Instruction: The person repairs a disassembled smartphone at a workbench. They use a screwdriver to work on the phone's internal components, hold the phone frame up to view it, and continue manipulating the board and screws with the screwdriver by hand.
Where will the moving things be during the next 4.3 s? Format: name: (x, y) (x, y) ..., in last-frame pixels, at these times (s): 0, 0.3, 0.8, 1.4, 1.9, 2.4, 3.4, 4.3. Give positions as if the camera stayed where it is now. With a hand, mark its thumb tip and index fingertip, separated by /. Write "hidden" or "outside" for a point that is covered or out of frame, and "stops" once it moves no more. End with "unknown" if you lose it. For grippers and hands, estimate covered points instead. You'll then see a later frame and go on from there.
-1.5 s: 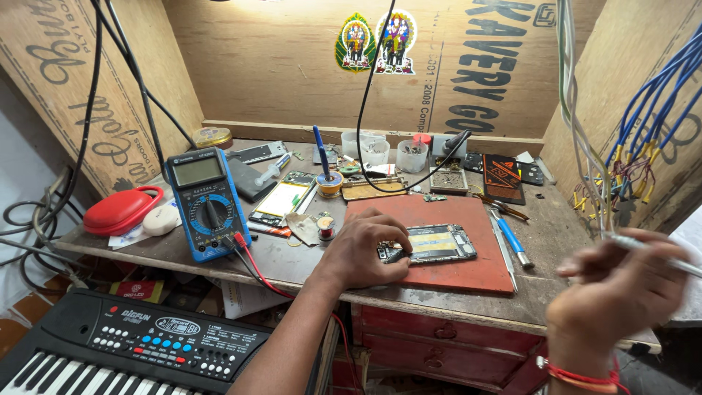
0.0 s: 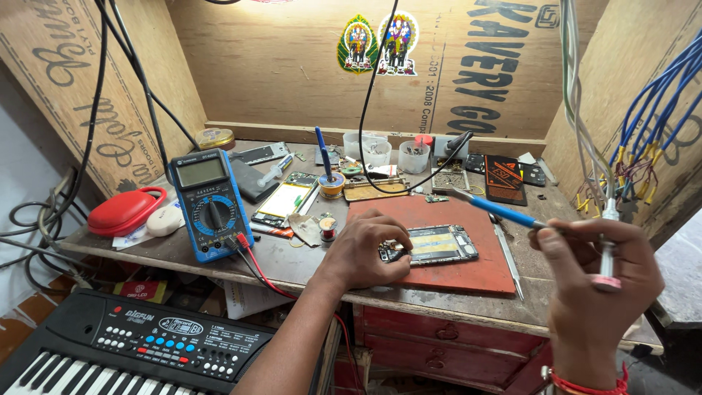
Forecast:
silver precision screwdriver with pink cap: (608, 248) (640, 214) (676, 228) outside outside outside (554, 261) (549, 262)
blue-handled metal blade tool: (502, 211) (553, 227) (656, 262) outside outside outside (522, 249) (520, 245)
left hand: (406, 259)/(405, 253) (405, 258)/(404, 254) (404, 258)/(404, 254) (408, 263)/(406, 254) (410, 271)/(408, 263) (409, 270)/(407, 263) (409, 273)/(406, 267) (408, 275)/(406, 270)
right hand: (553, 230)/(575, 224) (676, 245)/(685, 253) outside outside outside outside (520, 271)/(538, 260) (519, 256)/(541, 256)

